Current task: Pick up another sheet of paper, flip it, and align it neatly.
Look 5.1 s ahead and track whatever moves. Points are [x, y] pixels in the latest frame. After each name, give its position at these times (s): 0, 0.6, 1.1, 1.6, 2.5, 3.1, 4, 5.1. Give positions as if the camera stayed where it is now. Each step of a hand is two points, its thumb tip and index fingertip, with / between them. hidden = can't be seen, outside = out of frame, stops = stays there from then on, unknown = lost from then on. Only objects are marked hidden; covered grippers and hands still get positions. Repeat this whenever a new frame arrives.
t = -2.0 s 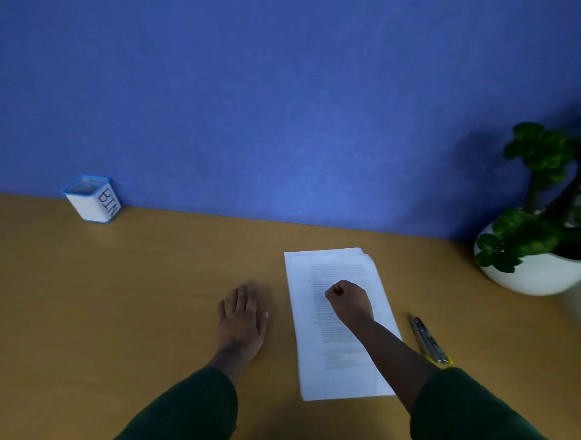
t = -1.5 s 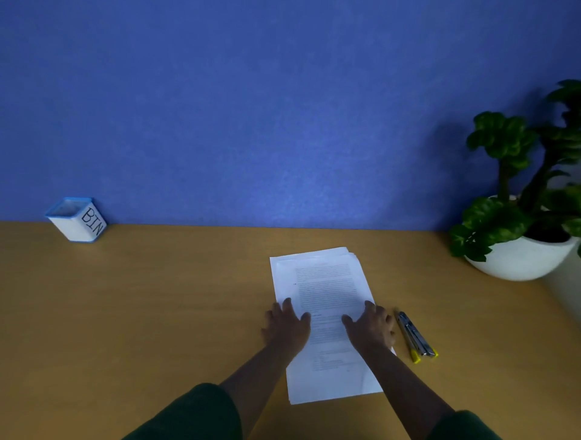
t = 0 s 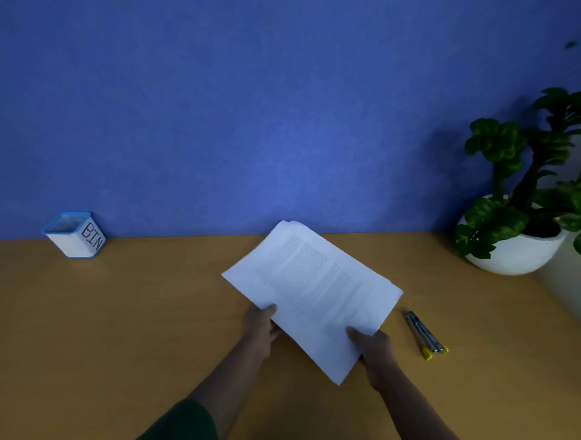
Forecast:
stack of printed white paper: [313, 292] [315, 280] [313, 280] [317, 276] [313, 273] [302, 250] [302, 263] [280, 302]
left hand: [276, 307]/[273, 299] [241, 277]/[247, 271] [240, 278]/[248, 269] [245, 281]/[253, 275] [276, 308]/[276, 299] [268, 262]/[268, 252] [266, 283]/[269, 273] [245, 308]/[214, 285]
right hand: [346, 331]/[351, 326] [369, 301]/[371, 292] [364, 295]/[364, 283] [364, 296]/[366, 283] [315, 309]/[317, 306] [336, 282]/[335, 273] [335, 297]/[331, 291] [345, 329]/[345, 333]

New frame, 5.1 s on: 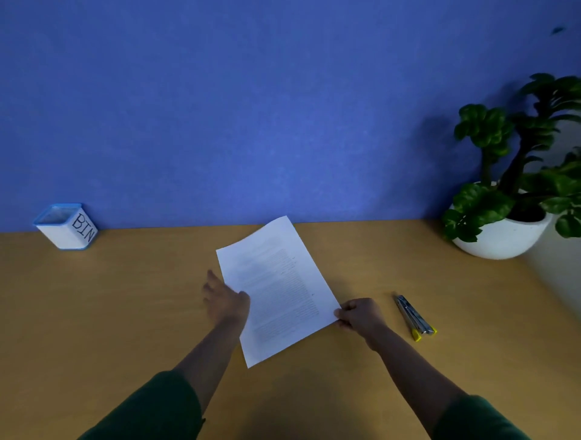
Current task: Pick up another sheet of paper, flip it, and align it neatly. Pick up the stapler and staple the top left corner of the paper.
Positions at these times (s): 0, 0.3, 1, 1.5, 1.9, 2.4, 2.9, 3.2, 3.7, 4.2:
stack of printed white paper: [274, 289] [257, 287] [269, 328] [282, 334] [287, 334] [287, 333] [290, 332] [292, 332] stops
metal stapler with yellow tips: [414, 317] [414, 317] [411, 311] [394, 300] [371, 272] [359, 287] [360, 281] [360, 271] [347, 263] [335, 262]
left hand: [240, 295]/[209, 273] [316, 290]/[324, 265] [304, 267]/[288, 266] [307, 262]/[294, 263] [310, 260]/[300, 266] [308, 260]/[298, 264] [311, 260]/[303, 262] [314, 261]/[307, 264] [317, 261]/[311, 265] [321, 265]/[313, 269]
right hand: [338, 314]/[337, 317] [333, 300]/[331, 306] [401, 318]/[424, 309] [383, 292]/[407, 303] [378, 259]/[377, 262] [357, 250]/[331, 267] [348, 258]/[343, 267] [336, 256]/[352, 265] [328, 263]/[339, 267] [315, 269]/[330, 266]

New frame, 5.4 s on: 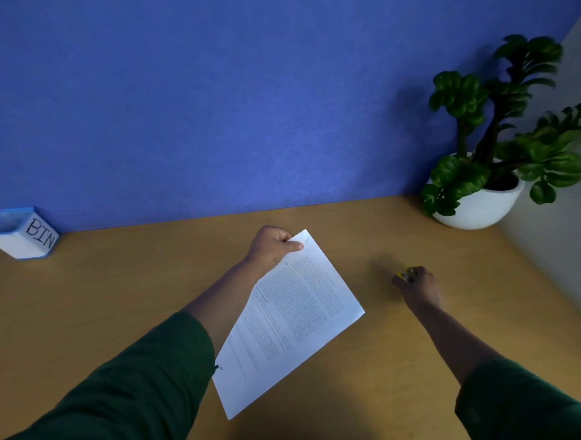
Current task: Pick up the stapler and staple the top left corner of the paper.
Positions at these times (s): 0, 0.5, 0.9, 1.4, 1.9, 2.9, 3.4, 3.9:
stack of printed white paper: [281, 320] [282, 320] [291, 309] [307, 270] [333, 258] [338, 250] stops
metal stapler with yellow tips: [409, 277] [427, 295] [438, 308] [438, 308] [438, 308] [434, 309] [433, 310] [435, 272]
left hand: [302, 247]/[290, 252] [303, 245]/[293, 252] [299, 233]/[289, 240] [270, 210]/[266, 219] [275, 220]/[258, 219] [274, 247]/[267, 244] [281, 249]/[274, 243] [293, 264]/[298, 259]
right hand: [391, 275]/[408, 275] [410, 293]/[435, 294] [392, 264]/[403, 263] [347, 304]/[343, 300] [389, 297]/[387, 302] [389, 277]/[411, 259] [427, 313]/[440, 305] [427, 280]/[434, 283]

